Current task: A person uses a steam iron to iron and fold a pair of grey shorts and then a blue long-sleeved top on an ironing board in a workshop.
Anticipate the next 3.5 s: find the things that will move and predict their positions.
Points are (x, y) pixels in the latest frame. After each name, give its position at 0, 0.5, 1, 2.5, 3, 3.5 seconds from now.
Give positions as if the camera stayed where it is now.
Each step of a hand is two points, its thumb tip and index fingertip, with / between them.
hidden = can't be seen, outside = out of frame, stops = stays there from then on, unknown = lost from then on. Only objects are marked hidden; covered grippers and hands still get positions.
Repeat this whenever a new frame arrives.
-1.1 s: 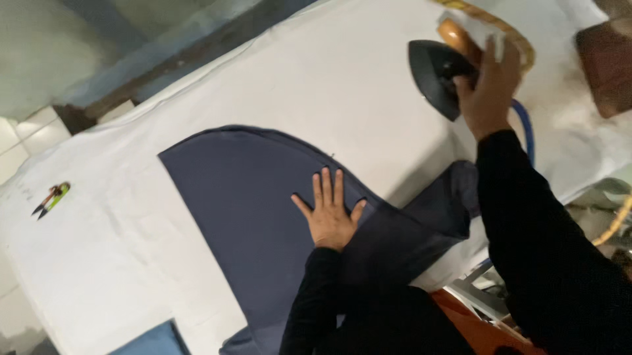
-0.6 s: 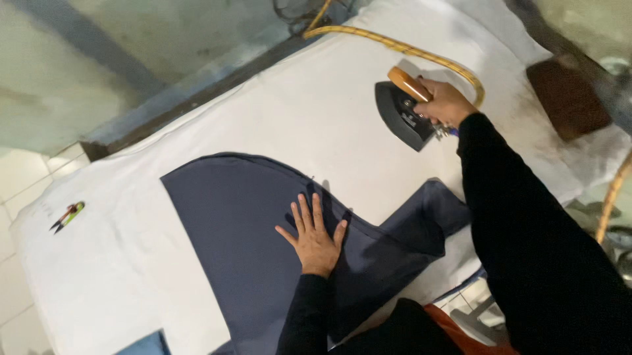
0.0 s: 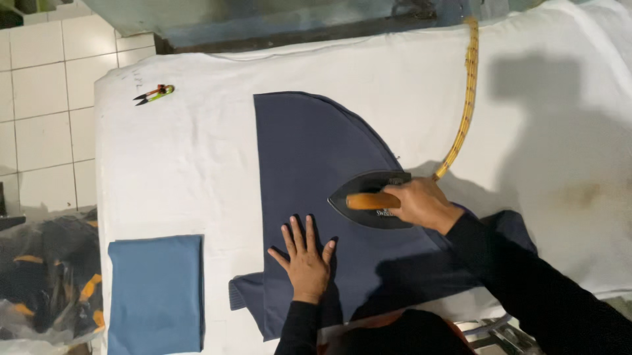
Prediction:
black steam iron with wooden handle: (373, 200) (288, 98) (273, 172) (558, 176) (543, 173) (573, 166)
left hand: (333, 248)/(308, 225) (277, 266)/(259, 251) (268, 278)/(244, 261) (523, 231)/(543, 191) (568, 191)/(596, 158) (506, 213)/(524, 174)
right hand: (387, 212)/(384, 203) (296, 94)/(294, 83) (290, 175)/(294, 173) (580, 165)/(581, 149) (567, 158)/(573, 145) (599, 180)/(613, 153)

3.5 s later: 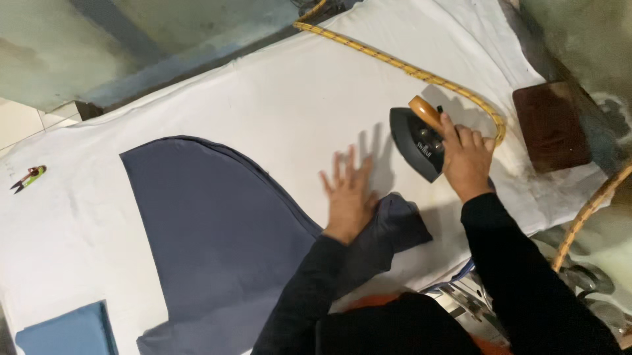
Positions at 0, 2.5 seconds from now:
dark navy-grey garment: (237, 247) (235, 190)
left hand: (372, 201)/(369, 161) (165, 342)/(166, 327)

